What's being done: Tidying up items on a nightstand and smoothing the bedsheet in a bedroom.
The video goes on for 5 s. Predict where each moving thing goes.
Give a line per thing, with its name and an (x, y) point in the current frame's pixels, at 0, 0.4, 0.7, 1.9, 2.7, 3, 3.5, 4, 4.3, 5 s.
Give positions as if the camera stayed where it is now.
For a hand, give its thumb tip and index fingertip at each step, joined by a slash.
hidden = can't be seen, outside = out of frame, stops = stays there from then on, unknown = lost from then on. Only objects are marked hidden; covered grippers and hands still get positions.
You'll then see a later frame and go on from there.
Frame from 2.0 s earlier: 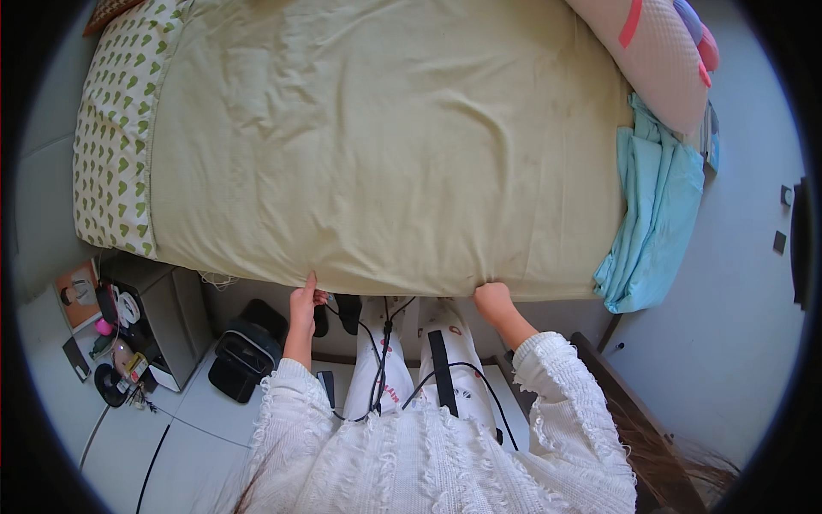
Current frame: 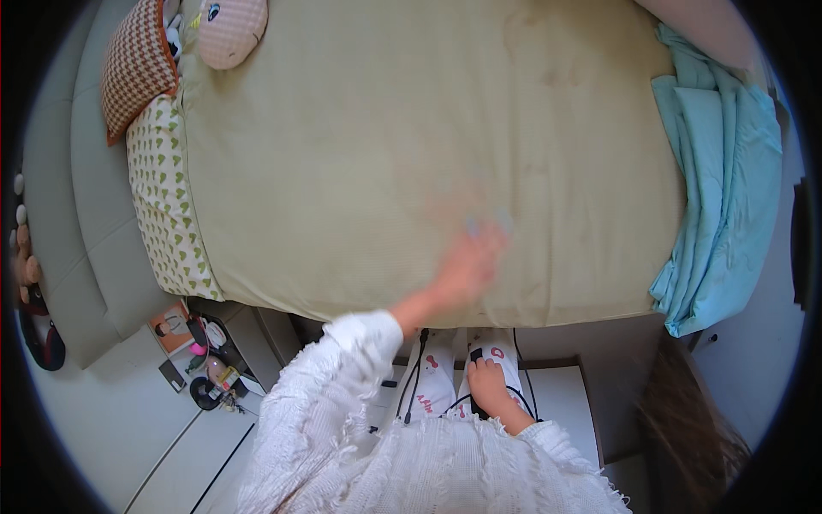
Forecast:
pale green bedsheet: (424, 148) (419, 134) (418, 134) (471, 155) (473, 150) (429, 124) (379, 151) (326, 160) (348, 146) (360, 156)
left hand: (487, 268)/(502, 233) (328, 67)/(307, 48) (533, 228)/(551, 197) (517, 139)/(509, 98) (594, 268)/(609, 240) (544, 315)/(566, 280) (297, 310)/(310, 308) (220, 299)/(224, 289) (235, 296)/(240, 298) (319, 336)/(323, 334)
right hand: (464, 375)/(472, 368) (457, 368)/(460, 363) (423, 368)/(426, 363) (401, 361)/(404, 355) (445, 373)/(453, 369) (435, 376)/(444, 366) (365, 364)/(367, 359) (266, 324)/(279, 327) (272, 306)/(277, 309) (401, 246)/(421, 219)

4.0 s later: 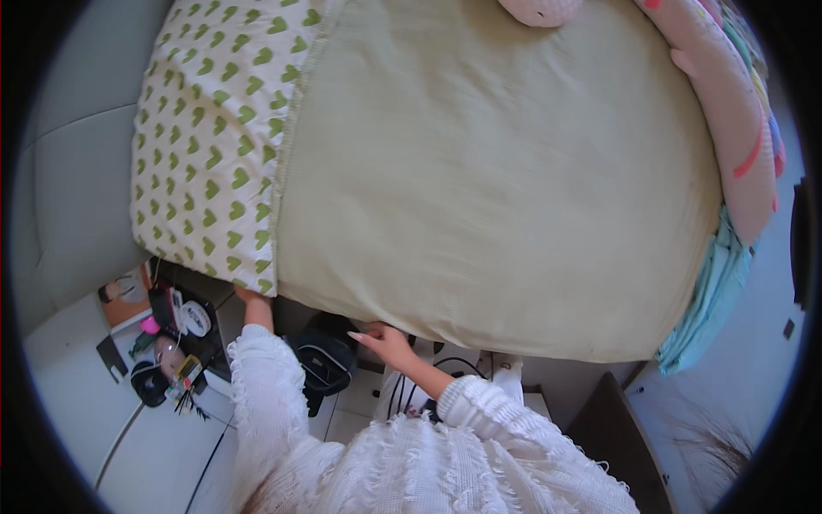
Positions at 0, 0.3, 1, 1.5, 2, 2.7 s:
pale green bedsheet: (501, 173) (522, 172) (550, 196) (647, 258) (640, 234) (696, 252)
left hand: (232, 264)/(239, 251) (247, 262)/(249, 265) (404, 352)/(403, 349) (580, 312)/(601, 291) (555, 296)/(565, 267) (640, 375)/(632, 369)
right hand: (354, 334)/(362, 336) (353, 307)/(349, 309) (570, 294)/(600, 281) (619, 354)/(641, 359) (616, 375)/(638, 362) (629, 431)/(629, 425)

